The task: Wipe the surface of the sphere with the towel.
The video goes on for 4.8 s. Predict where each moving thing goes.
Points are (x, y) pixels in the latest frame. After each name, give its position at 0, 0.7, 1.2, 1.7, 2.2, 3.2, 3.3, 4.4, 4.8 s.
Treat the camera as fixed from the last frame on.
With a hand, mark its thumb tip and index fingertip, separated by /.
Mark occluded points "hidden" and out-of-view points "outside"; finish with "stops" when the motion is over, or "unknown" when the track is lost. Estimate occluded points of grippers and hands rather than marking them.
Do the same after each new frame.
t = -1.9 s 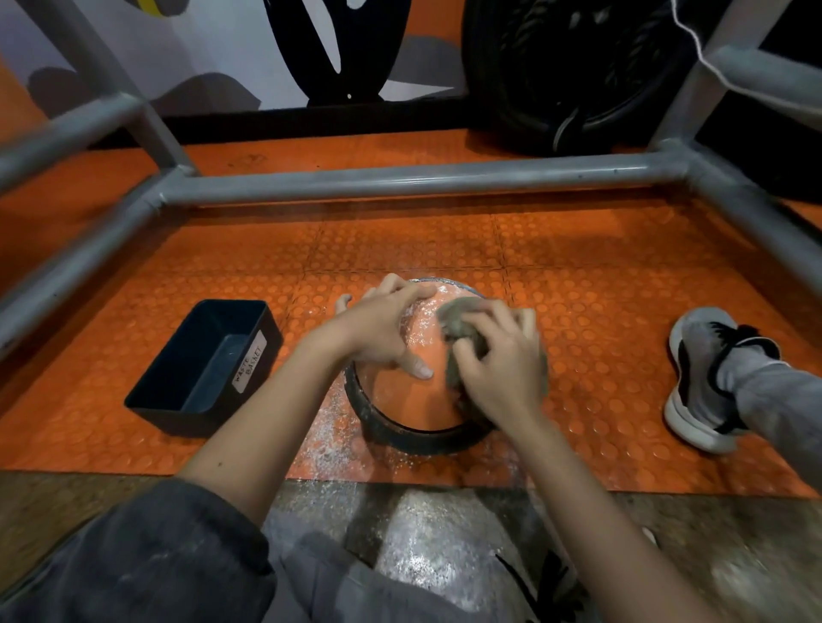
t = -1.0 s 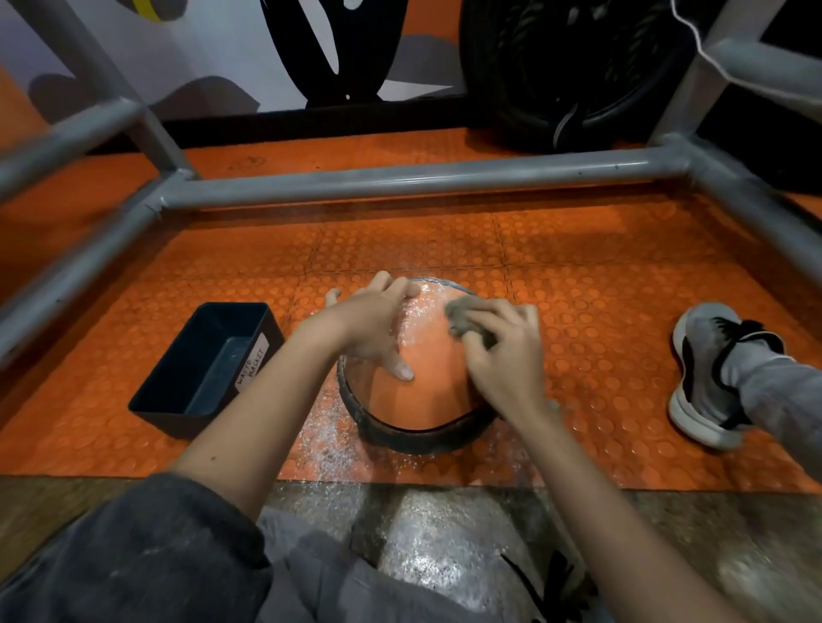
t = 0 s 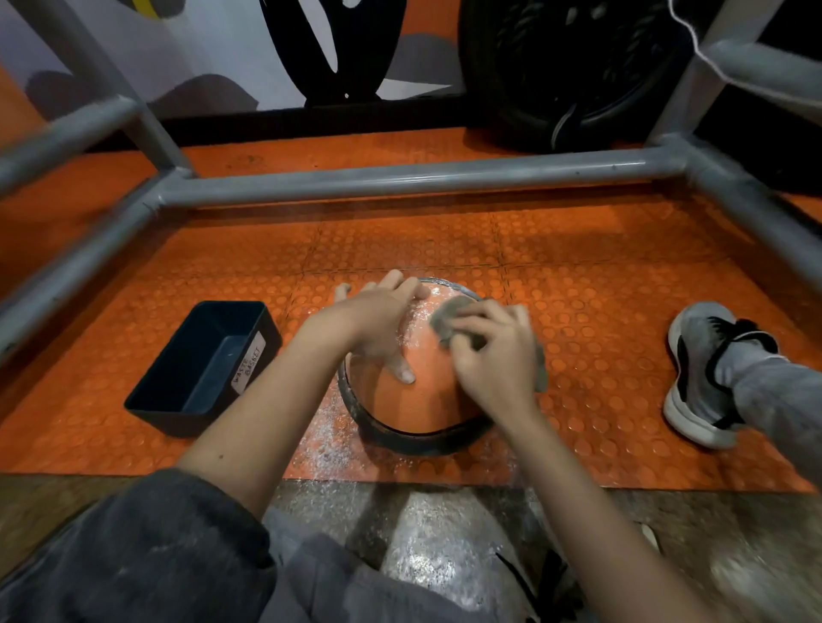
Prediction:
gray-green towel: (467, 330) (445, 333) (453, 333) (490, 340) (513, 363) (443, 335) (437, 333) (466, 343) (502, 362)
left hand: (417, 382)/(430, 290) (414, 381)/(427, 288) (419, 374)/(430, 287) (418, 379)/(430, 288) (420, 386)/(429, 290) (397, 383)/(404, 290) (399, 377)/(406, 288) (428, 379)/(437, 289) (422, 386)/(432, 296)
right hand: (460, 327)/(440, 325) (439, 343)/(422, 337) (446, 329)/(432, 300) (492, 315)/(472, 300) (506, 318)/(489, 316) (427, 334)/(413, 330) (424, 341)/(409, 334) (458, 323)/(441, 314) (499, 319)/(486, 309)

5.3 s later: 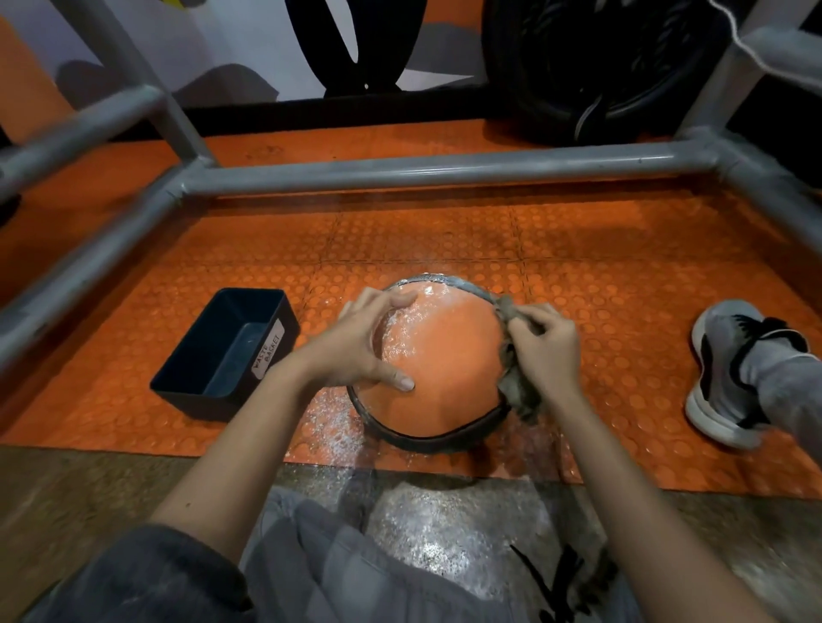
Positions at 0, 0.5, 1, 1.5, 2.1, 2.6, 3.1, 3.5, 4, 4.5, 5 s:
orange and black medicine ball: (432, 364) (430, 362) (435, 359) (456, 362) (453, 350) stops
gray-green towel: (516, 360) (497, 350) (459, 328) (526, 340) (510, 326) (525, 332) (531, 347) (516, 340) (524, 351) (515, 355) (480, 338)
left hand: (419, 384)/(422, 291) (427, 380)/(423, 289) (438, 366)/(434, 280) (470, 379)/(464, 286) (457, 349)/(454, 269) (462, 346)/(463, 268) (465, 352)/(466, 273) (467, 351)/(466, 273) (469, 352)/(466, 274) (474, 353)/(466, 275) (457, 359)/(451, 282)
right hand: (513, 318)/(499, 310) (492, 308)/(480, 295) (441, 337)/(431, 330) (523, 305)/(504, 295) (506, 291)/(485, 283) (526, 304)/(509, 293) (538, 311)/(523, 302) (523, 318)/(506, 311) (532, 311)/(517, 305) (525, 313)/(512, 310) (478, 325)/(462, 324)

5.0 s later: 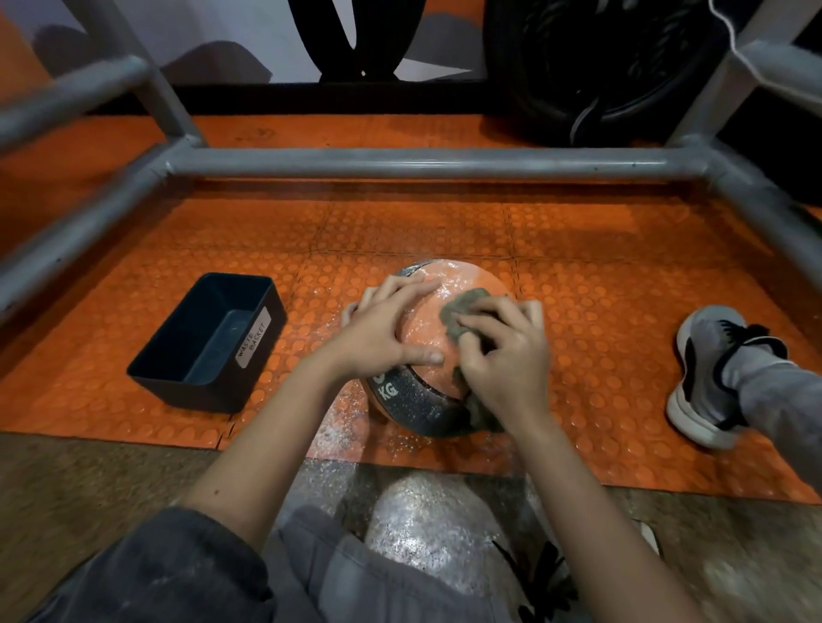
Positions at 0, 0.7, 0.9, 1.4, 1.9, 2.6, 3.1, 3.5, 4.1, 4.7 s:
orange and black medicine ball: (446, 349) (443, 344) (447, 344) (444, 343) (441, 344) (432, 347) (414, 360) (415, 362) stops
gray-green towel: (473, 334) (493, 327) (495, 329) (488, 315) (488, 321) (484, 332) (495, 358) (506, 366) stops
left hand: (449, 354)/(445, 276) (457, 339)/(452, 271) (461, 325)/(456, 266) (451, 324)/(447, 264) (447, 326)/(443, 266) (406, 315)/(426, 271) (396, 294)/(407, 283) (400, 299)/(407, 289) (410, 302)/(415, 291) (418, 305)/(420, 292)
right hand: (472, 321)/(455, 319) (491, 282)/(479, 268) (485, 329)/(476, 314) (488, 292)/(476, 286) (490, 295)/(476, 291) (480, 339)/(471, 317) (502, 315)/(500, 301) (510, 324)/(505, 312) (513, 322)/(507, 313) (510, 316)/(503, 311)

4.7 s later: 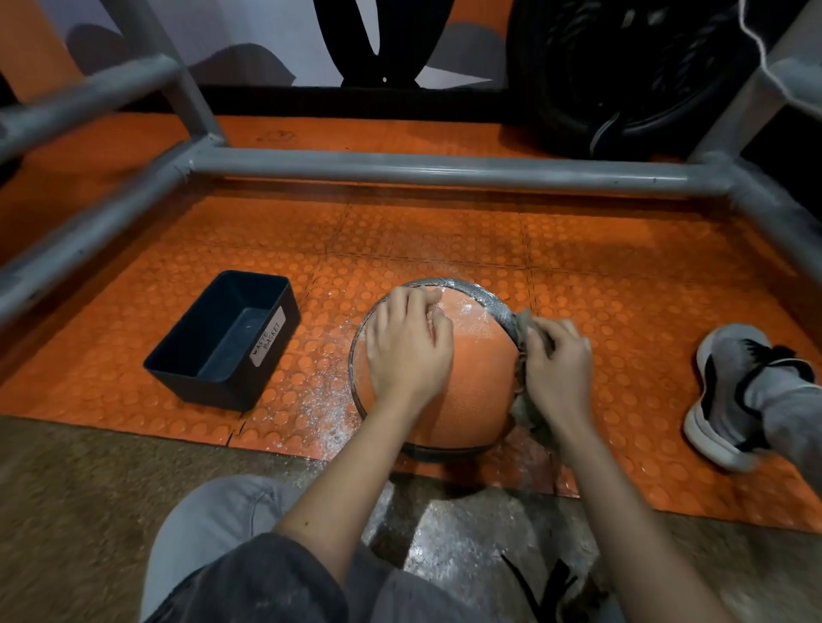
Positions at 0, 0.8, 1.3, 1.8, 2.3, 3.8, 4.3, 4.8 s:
gray-green towel: (528, 376) (491, 367) (482, 358) (481, 359) (478, 349) (490, 348) (473, 362) (461, 347)
left hand: (438, 312)/(439, 299) (439, 307)/(443, 299) (431, 308)/(434, 300) (426, 308)/(428, 299) (429, 306)/(431, 298) (443, 310)/(444, 299) (424, 306)/(428, 298) (451, 370)/(429, 286)
right hand: (529, 328)/(522, 322) (495, 324)/(486, 319) (483, 324)/(475, 317) (483, 324)/(473, 317) (473, 319)/(464, 313) (487, 314)/(477, 309) (467, 325)/(462, 320) (443, 330)/(436, 322)

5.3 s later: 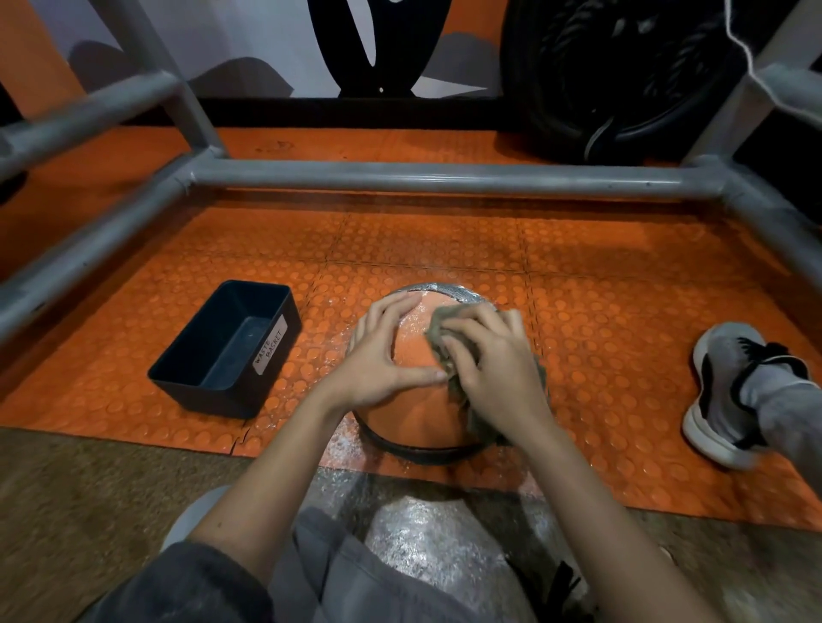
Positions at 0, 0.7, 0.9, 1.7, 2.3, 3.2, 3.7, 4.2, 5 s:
orange and black medicine ball: (432, 374) (434, 373) (433, 372) (432, 375) (432, 372) (437, 374) (448, 370) (464, 367) (444, 368)
gray-green towel: (461, 357) (492, 342) (481, 385) (500, 344) (491, 355) (515, 370) (476, 349) (509, 366) (480, 362)
left hand: (452, 378)/(427, 293) (463, 380)/(433, 291) (462, 370)/(433, 287) (464, 381)/(431, 291) (463, 372)/(426, 287) (467, 406)/(434, 299) (476, 392)/(445, 298) (510, 398)/(464, 295) (483, 399)/(435, 302)
right hand: (446, 331)/(441, 322) (475, 281)/(465, 277) (477, 342)/(465, 338) (481, 284)/(474, 282) (480, 300)/(471, 294) (511, 312)/(504, 311) (450, 326)/(443, 330) (505, 319)/(496, 317) (478, 321)/(473, 316)

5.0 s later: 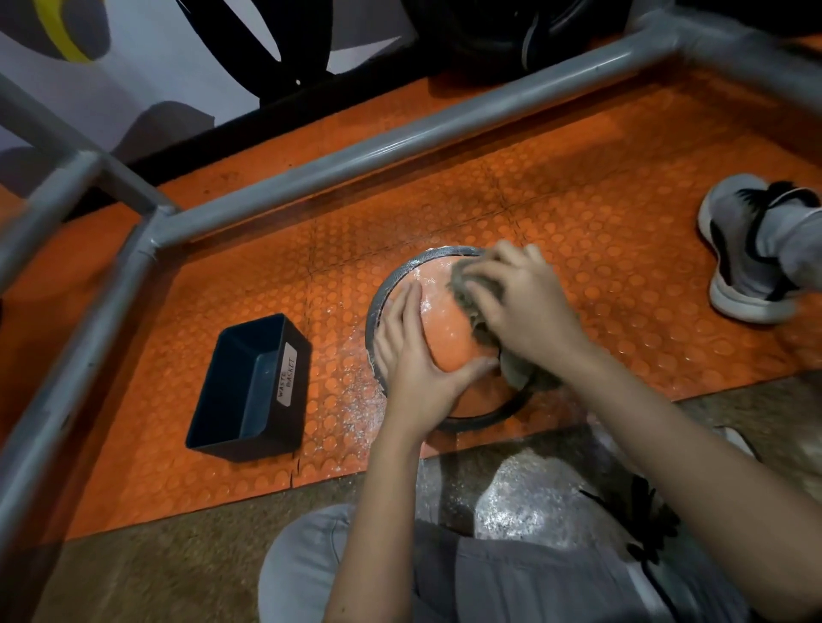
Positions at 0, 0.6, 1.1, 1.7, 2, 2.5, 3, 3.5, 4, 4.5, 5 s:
orange and black medicine ball: (452, 338) (474, 332) (475, 332) (475, 331) (482, 331) (479, 330) stops
gray-green towel: (485, 319) (538, 318) (542, 315) (495, 309) (560, 317) (532, 310) (504, 306) (495, 302) (531, 310) (519, 308) (515, 300)
left hand: (500, 354)/(420, 277) (532, 352)/(452, 267) (512, 355)/(457, 271) (502, 353)/(447, 267) (521, 354)/(464, 262) (512, 349)/(451, 267) (507, 347)/(445, 267) (503, 348)/(443, 268) (513, 347)/(445, 267) (504, 342)/(455, 258) (506, 349)/(452, 258)
right hand: (468, 280)/(462, 277) (515, 257)/(507, 254) (518, 261)/(510, 255) (457, 290)/(452, 292) (541, 252)/(532, 243) (509, 252)/(504, 244) (482, 268)/(475, 266) (467, 290)/(462, 286) (523, 267)/(514, 268) (502, 303)/(498, 301) (499, 280)/(492, 276)

